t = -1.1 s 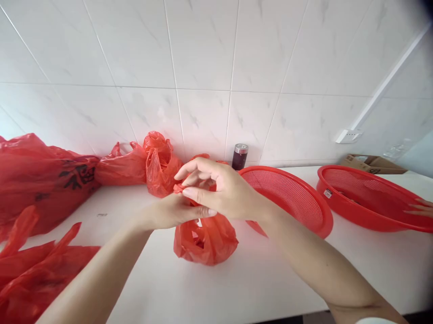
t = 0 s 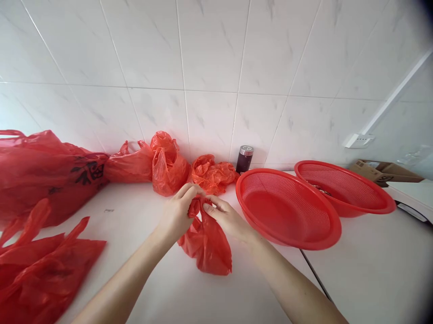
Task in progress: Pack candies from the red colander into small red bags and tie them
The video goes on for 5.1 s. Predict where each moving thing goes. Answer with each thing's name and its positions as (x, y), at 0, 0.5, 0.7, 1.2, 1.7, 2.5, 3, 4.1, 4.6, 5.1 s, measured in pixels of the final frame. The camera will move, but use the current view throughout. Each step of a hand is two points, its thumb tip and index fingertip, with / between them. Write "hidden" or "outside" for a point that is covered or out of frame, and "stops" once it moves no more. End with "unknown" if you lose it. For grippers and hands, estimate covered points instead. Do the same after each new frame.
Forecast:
small red plastic bag of candies: (206, 241) (191, 243) (192, 240) (195, 243) (195, 237) (194, 237) (191, 236) hidden hidden hidden
left hand: (193, 205)/(204, 199) (147, 235)/(151, 247) (159, 230)/(166, 237) (188, 216)/(182, 232) (182, 216)/(175, 233) (173, 216)/(173, 225) (167, 207)/(166, 203) (56, 254)/(30, 264) (181, 246)/(180, 239) (236, 222)/(230, 216)
right hand: (204, 203)/(199, 203) (223, 211)/(226, 223) (210, 217)/(217, 221) (212, 232)/(217, 231) (218, 227)/(217, 227) (218, 231)/(218, 230) (215, 227)/(223, 226) (217, 225)/(221, 218) (309, 195)/(306, 191) unknown

